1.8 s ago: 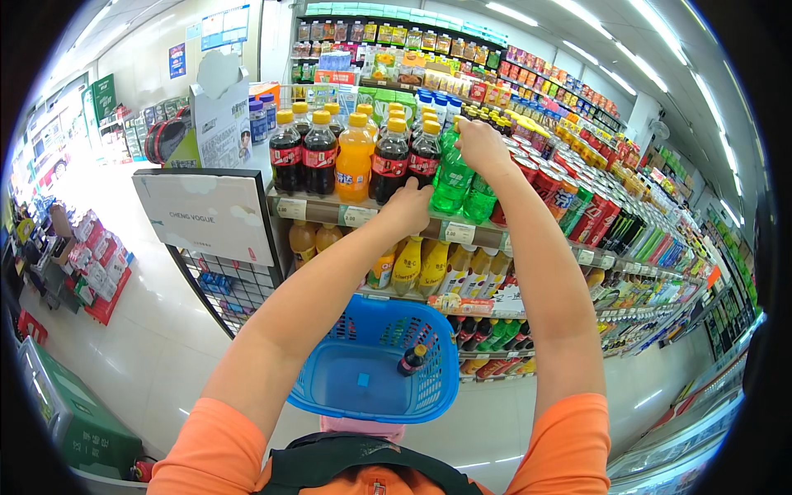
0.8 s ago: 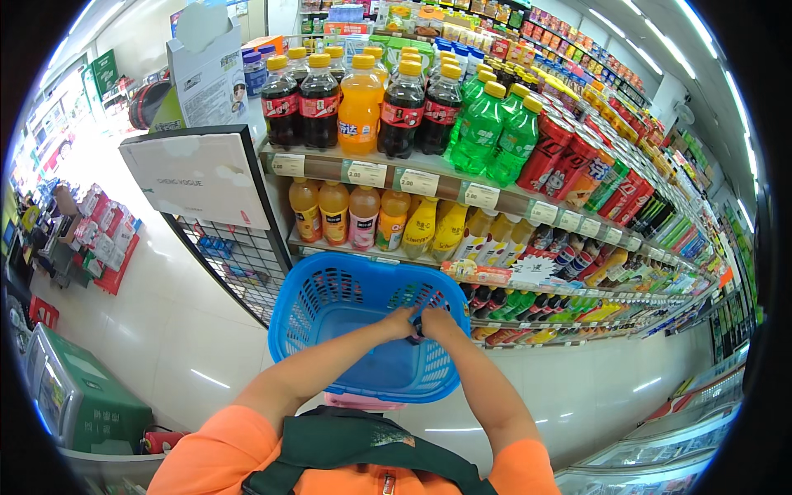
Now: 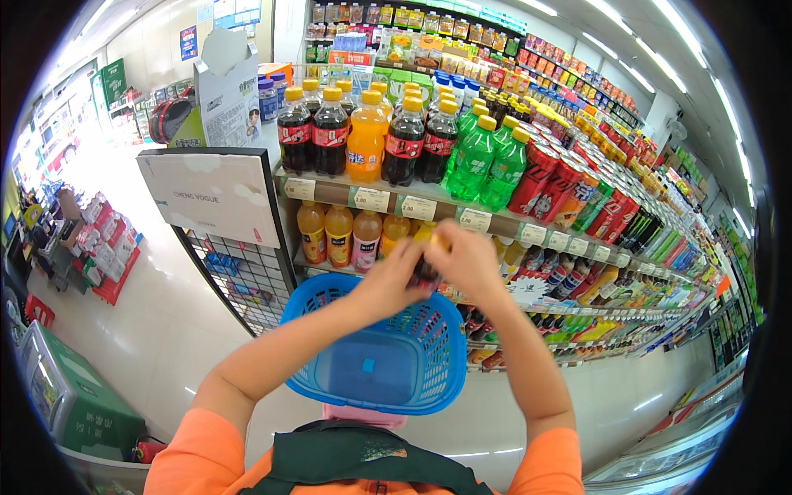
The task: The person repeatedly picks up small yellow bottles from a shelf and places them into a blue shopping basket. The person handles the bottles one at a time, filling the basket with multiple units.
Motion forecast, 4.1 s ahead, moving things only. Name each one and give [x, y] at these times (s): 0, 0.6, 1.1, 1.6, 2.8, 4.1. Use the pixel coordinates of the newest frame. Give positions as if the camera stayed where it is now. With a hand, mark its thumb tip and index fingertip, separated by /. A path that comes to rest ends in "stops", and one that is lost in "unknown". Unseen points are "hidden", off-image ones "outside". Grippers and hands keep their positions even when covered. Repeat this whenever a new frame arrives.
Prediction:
small cola bottle with red label: [426, 267] [451, 153] [449, 149] [443, 147] [442, 154] [442, 154]
orange juice bottle with black logo: [312, 231] [312, 231] [312, 231] [312, 231] [306, 223] [328, 351]
left hand: [428, 293]/[426, 250] [450, 170]/[446, 120] [448, 167]/[444, 121] [434, 172]/[434, 129] [312, 230]/[305, 199] [326, 344]/[329, 332]
right hand: [430, 245]/[439, 241] [454, 113]/[465, 119] [448, 116]/[461, 120] [440, 109]/[450, 110] [318, 236]/[324, 218] [332, 348]/[329, 337]

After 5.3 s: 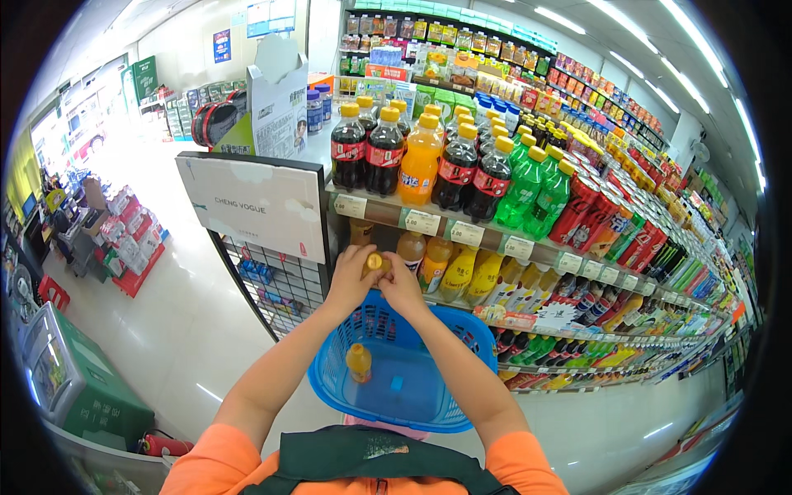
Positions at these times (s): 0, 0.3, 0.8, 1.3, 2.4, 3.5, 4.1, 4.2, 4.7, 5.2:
juice bottle with yellow label: [374, 266] [374, 281] [390, 335] [378, 345] [375, 335] stops
peach juice bottle with pink label: [411, 251] [411, 251] [411, 251] [411, 251] [411, 264] [382, 371] stops
left hand: [376, 271]/[373, 246] [379, 285]/[377, 267] [391, 334]/[392, 319] [373, 349]/[375, 333] [407, 253]/[406, 235] [389, 360]/[386, 348] [385, 369]/[386, 354] [386, 367]/[388, 353] [425, 286]/[424, 262] [434, 258]/[431, 243]
right hand: [382, 279]/[385, 254] [381, 292]/[382, 264] [391, 341]/[393, 317] [375, 347]/[374, 336] [414, 256]/[418, 242] [390, 364]/[390, 350] [387, 372]/[386, 357] [389, 370]/[387, 354] [433, 286]/[448, 263] [437, 267]/[442, 252]

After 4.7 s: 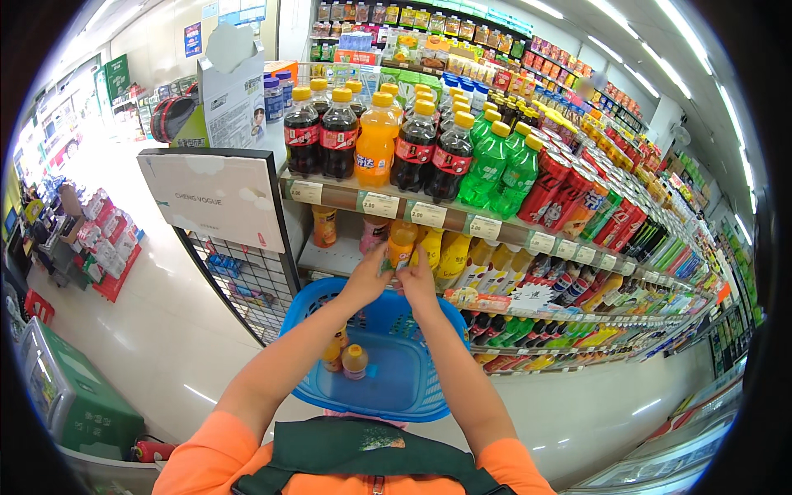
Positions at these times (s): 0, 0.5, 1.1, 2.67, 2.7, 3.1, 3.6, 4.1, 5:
orange drink bottle with orange-green label: [401, 246] [404, 241] [389, 268] [381, 368] stops
yellow lemon drink bottle: [429, 249] [429, 249] [429, 249] [429, 249] [429, 249] [429, 249] [428, 251] [426, 274] [398, 335]
left hand: [391, 271]/[389, 247] [400, 242]/[397, 226] [389, 273]/[392, 252] [385, 363]/[390, 340] [387, 361]/[392, 336] [414, 286]/[408, 256] [422, 267]/[423, 239] [413, 284]/[425, 259] [392, 333]/[400, 320]
right hand: [400, 271]/[415, 247] [403, 251]/[409, 236] [391, 284]/[400, 254] [388, 364]/[394, 347] [390, 362]/[396, 345] [428, 284]/[438, 263] [425, 257]/[433, 247] [417, 275]/[427, 264] [397, 326]/[402, 324]

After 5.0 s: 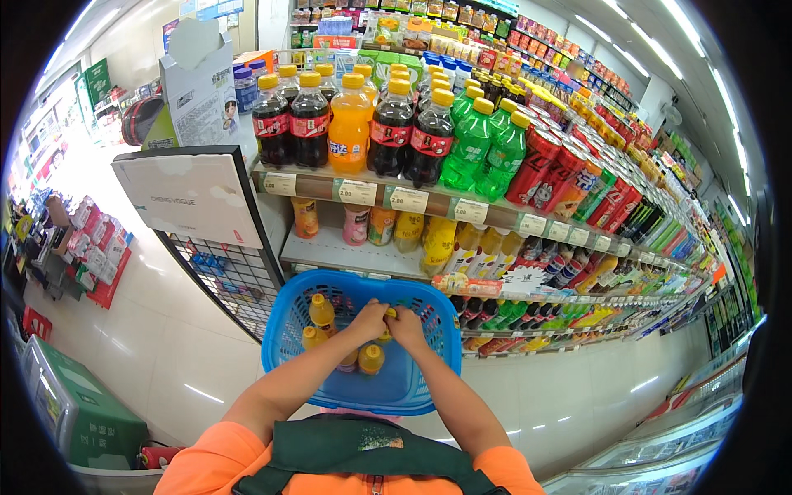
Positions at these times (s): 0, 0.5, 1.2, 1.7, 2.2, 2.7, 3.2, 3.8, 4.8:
yellow lemon drink bottle: [438, 245] [438, 245] [452, 240] [460, 265] [420, 326] [416, 333] [408, 332] stops
peach juice bottle with pink label: [355, 225] [355, 225] [355, 225] [355, 225] [355, 225] [355, 225] [355, 225] [353, 226] [337, 223]
left hand: [381, 322]/[389, 308] [380, 305]/[381, 282] [444, 250]/[447, 230] [441, 275]/[449, 253] [415, 328]/[423, 313] [414, 335]/[419, 322] [366, 287]/[366, 261] [317, 187]/[314, 188] [366, 223]/[371, 203]
right hand: [386, 315]/[391, 313] [415, 289]/[422, 273] [443, 244]/[455, 238] [439, 265]/[457, 255] [418, 321]/[429, 314] [414, 330]/[423, 321] [381, 298]/[389, 281] [350, 198]/[356, 184] [384, 202]/[387, 191]

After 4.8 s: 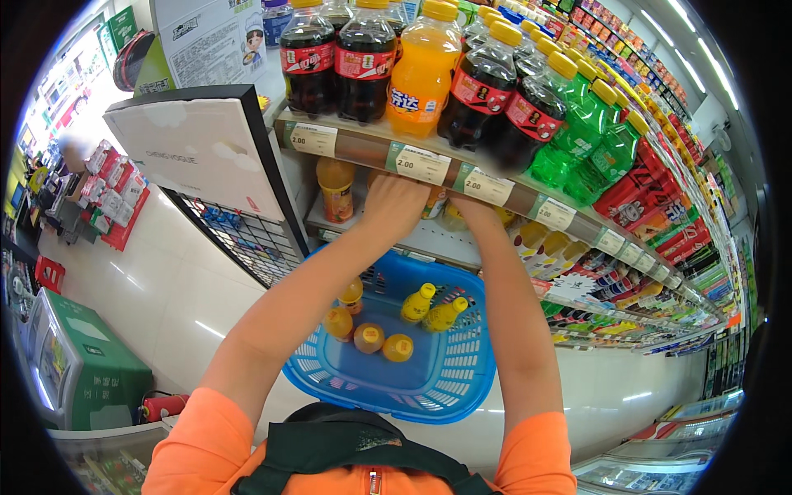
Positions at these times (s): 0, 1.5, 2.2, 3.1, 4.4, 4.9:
orange juice bottle with black logo: [335, 189] [335, 189] [335, 189] [334, 232] [324, 366] [313, 384]
yellow lemon drink bottle: [457, 215] [455, 232] [456, 224] stops
yellow lemon drink bottle: [500, 218] [482, 234] stops
left hand: [417, 196]/[426, 172] [468, 192]/[473, 183] [334, 274]/[334, 244] [334, 234]/[335, 199] [325, 356]/[330, 327] [344, 344]/[352, 314]
right hand: [440, 171]/[445, 157] [501, 205]/[503, 193] [418, 273]/[424, 246] [340, 227]/[344, 204] [325, 353]/[331, 339] [371, 326]/[375, 317]

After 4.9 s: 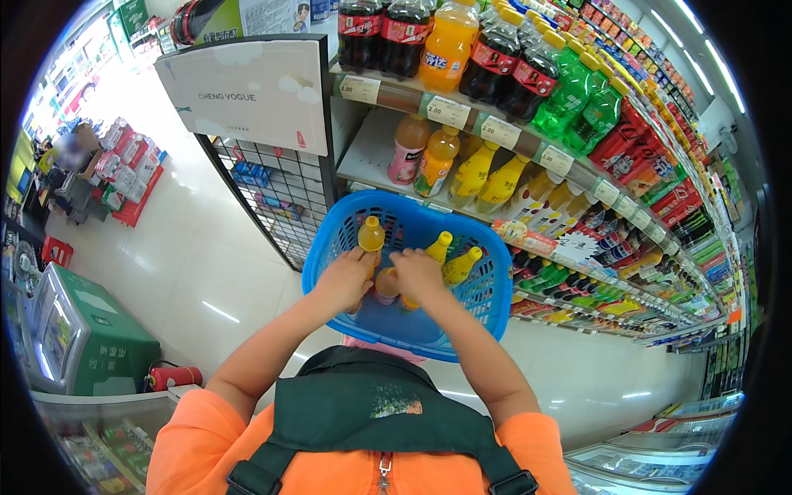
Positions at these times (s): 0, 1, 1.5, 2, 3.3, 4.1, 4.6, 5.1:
yellow lemon drink bottle: [437, 251] [437, 251] [437, 251] [437, 251] [440, 257] [474, 262] stops
yellow lemon drink bottle: [459, 267] [459, 267] [459, 267] [459, 267] [459, 267] [458, 295] [466, 293] [466, 293]
peach juice bottle with pink label: [407, 150] [400, 157] [399, 160] [399, 257] [392, 263] stops
orange drink bottle with orange-green label: [436, 162] [436, 162] [436, 162] [436, 162] [436, 162] [436, 162] [440, 158] [453, 179]
left hand: [367, 286]/[376, 256] [401, 138]/[396, 123] [402, 165]/[401, 142] [400, 255]/[401, 242] [424, 280]/[428, 259] [448, 305]/[454, 286] [430, 151]/[423, 135] [445, 185]/[447, 166]
right hand: [392, 270]/[396, 262] [406, 139]/[414, 126] [410, 175]/[406, 152] [410, 255]/[409, 249] [437, 242]/[444, 229] [459, 287]/[463, 281] [448, 165]/[454, 151] [449, 187]/[458, 166]

